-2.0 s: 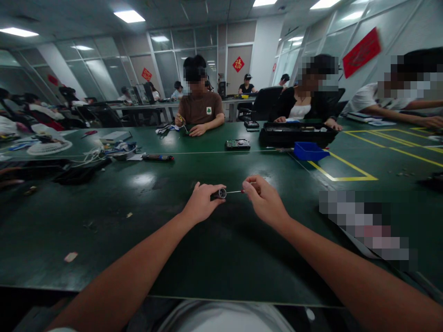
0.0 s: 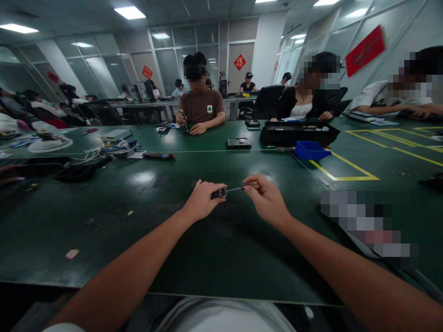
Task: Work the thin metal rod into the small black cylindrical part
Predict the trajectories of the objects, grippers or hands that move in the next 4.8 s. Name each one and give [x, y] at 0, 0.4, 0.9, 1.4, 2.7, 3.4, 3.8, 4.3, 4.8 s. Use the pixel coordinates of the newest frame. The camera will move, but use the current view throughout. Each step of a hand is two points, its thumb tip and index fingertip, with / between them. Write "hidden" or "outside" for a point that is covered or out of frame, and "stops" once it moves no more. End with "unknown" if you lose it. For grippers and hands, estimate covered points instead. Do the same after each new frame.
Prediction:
right hand: [244, 185]/[243, 186] [248, 182]/[244, 184] [253, 172]/[250, 180] [254, 173]/[251, 178] [247, 181]/[247, 185] [254, 173]/[251, 180] [256, 173]/[253, 177] [248, 181]/[246, 183] [255, 177]/[252, 179]

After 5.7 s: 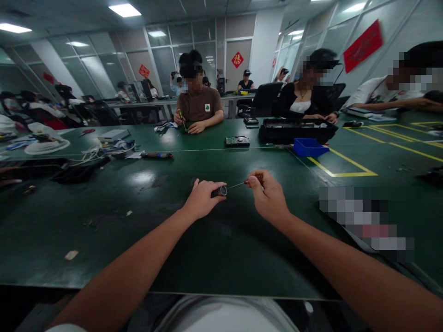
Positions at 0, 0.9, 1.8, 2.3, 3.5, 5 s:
small black cylindrical part with silver rim: [219, 191] [220, 192] [220, 191] [220, 192] [220, 194] [173, 181]
left hand: [223, 197]/[226, 185] [223, 197]/[227, 185] [222, 197]/[227, 185] [222, 197]/[228, 186] [221, 198]/[225, 188] [182, 172]/[182, 173]

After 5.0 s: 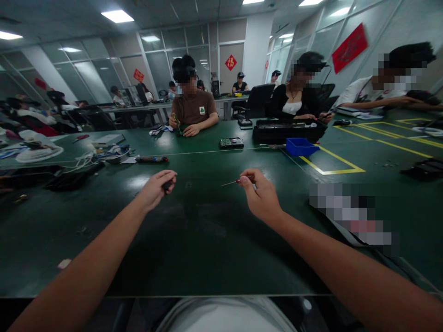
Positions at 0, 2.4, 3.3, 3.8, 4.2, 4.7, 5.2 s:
small black cylindrical part with silver rim: [167, 184] hidden [213, 188] stops
right hand: [242, 178]/[239, 179] [237, 181]/[235, 183] [244, 173]/[241, 175] [244, 175]/[241, 178] [240, 176]/[239, 180] [236, 178]/[247, 193] [235, 183]/[233, 183]

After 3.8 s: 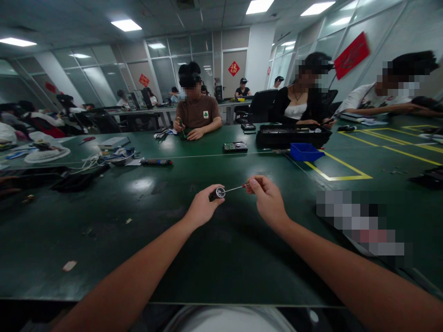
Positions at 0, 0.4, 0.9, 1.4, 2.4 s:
right hand: [250, 179]/[247, 182] [246, 181]/[245, 184] [242, 182]/[254, 198] [242, 187]/[239, 187] [250, 176]/[248, 182]

